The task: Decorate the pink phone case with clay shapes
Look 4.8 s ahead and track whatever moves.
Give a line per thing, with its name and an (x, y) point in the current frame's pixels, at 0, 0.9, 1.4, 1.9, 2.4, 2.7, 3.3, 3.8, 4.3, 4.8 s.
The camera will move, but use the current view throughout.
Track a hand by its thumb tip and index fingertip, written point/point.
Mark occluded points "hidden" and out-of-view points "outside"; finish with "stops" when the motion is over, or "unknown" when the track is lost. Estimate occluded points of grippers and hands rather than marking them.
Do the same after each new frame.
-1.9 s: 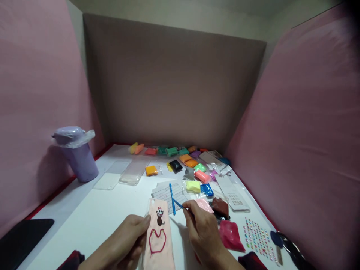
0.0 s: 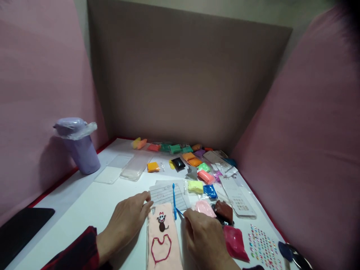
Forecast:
blue plastic clay knife: (181, 214) (180, 214) (179, 217) (186, 203) stops
left hand: (150, 202)/(149, 207) (148, 203)/(150, 209) (148, 203)/(152, 206) (144, 193)/(147, 193) (145, 188)/(145, 192) (147, 189)/(147, 195) (146, 192)/(153, 191) (142, 191)/(150, 191) stops
right hand: (192, 220)/(189, 228) (193, 227)/(187, 229) (191, 225)/(188, 232) (196, 214)/(191, 211) (185, 216)/(188, 206) (187, 217)/(190, 203) (196, 215)/(188, 209) stops

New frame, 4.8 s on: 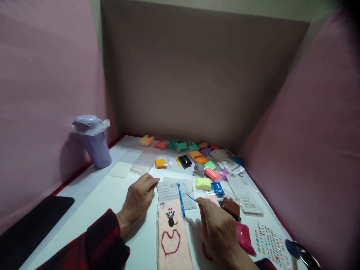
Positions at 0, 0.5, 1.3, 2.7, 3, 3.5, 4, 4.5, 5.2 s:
blue plastic clay knife: (192, 198) (193, 198) (192, 198) (187, 206) (186, 205) (188, 203) (188, 205) stops
left hand: (153, 185)/(161, 183) (155, 185)/(161, 184) (155, 186)/(162, 184) (158, 184)/(161, 187) (161, 183)/(157, 193) (162, 186)/(159, 196) stops
right hand: (206, 209)/(197, 205) (205, 208)/(197, 203) (204, 209)/(197, 204) (199, 212)/(191, 211) (198, 212)/(191, 211) (201, 211)/(193, 210) (197, 212)/(193, 213) stops

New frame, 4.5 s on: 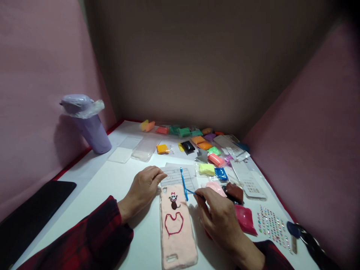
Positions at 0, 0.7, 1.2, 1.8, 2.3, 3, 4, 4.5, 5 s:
blue plastic clay knife: (191, 192) (191, 192) (190, 196) (191, 196) (192, 195) (192, 195) (210, 183) (216, 185) (218, 180)
left hand: (164, 173)/(161, 183) (163, 173)/(162, 181) (164, 174)/(163, 182) (165, 175)/(161, 182) (164, 172)/(163, 181) (164, 173)/(165, 177) (167, 173)/(163, 181) (172, 158)/(168, 170) (171, 166)/(165, 175)
right hand: (199, 197)/(196, 198) (200, 198)/(196, 200) (198, 199)/(194, 201) (196, 198)/(195, 202) (198, 198)/(196, 202) (198, 198)/(197, 201) (215, 189)/(213, 191) (219, 190)/(217, 191) (221, 188)/(218, 185)

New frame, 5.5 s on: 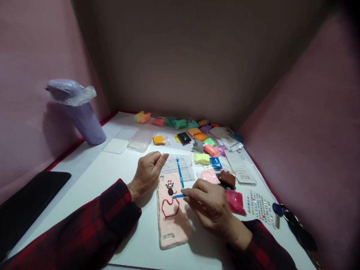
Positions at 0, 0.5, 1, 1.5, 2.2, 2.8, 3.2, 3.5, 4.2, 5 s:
blue plastic clay knife: (179, 197) (179, 184) (206, 161) (207, 162) (211, 166) (204, 166) stops
left hand: (166, 155)/(161, 168) (169, 156)/(162, 165) (167, 157)/(165, 162) (168, 156)/(163, 166) (168, 157)/(165, 165) (164, 154)/(163, 162) (167, 157)/(163, 173) (168, 159)/(167, 167) (170, 161)/(169, 167) (170, 160)/(165, 175)
right hand: (189, 198)/(181, 194) (192, 189)/(184, 183) (212, 169)/(206, 163) (213, 168)/(207, 163) (223, 168)/(214, 165) (216, 166)/(212, 166) (215, 167)/(210, 167) stops

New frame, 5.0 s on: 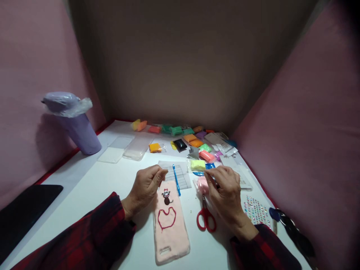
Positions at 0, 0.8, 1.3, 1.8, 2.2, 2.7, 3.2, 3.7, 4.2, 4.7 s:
pale yellow clay packet: (197, 165) (197, 165) (197, 165) (197, 165) (197, 165) (197, 165) (197, 164) (200, 166) (195, 178) (189, 183)
left hand: (166, 169)/(161, 184) (166, 170)/(164, 180) (163, 160)/(163, 178) (167, 165)/(164, 173) (168, 166)/(160, 176) (168, 166)/(164, 174) (170, 172)/(170, 169) (170, 171)/(168, 171) (177, 181)/(176, 180) (177, 187)/(178, 189)
right hand: (209, 175)/(204, 175) (208, 175)/(204, 175) (208, 176)/(203, 176) (207, 176)/(203, 176) (224, 170)/(221, 168) (206, 168)/(200, 167) (205, 168)/(201, 168) (207, 171)/(200, 160) (203, 188)/(193, 173) (197, 194)/(187, 176)

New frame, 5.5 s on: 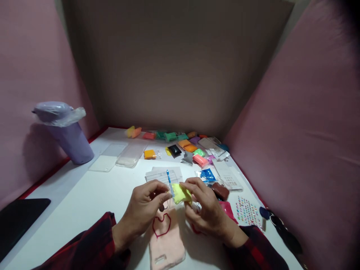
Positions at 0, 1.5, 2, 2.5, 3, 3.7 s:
left hand: (170, 193)/(169, 196) (174, 194)/(169, 197) (178, 199)/(169, 193) (177, 197)/(171, 195) (178, 196)/(171, 196) (177, 199)/(171, 195)

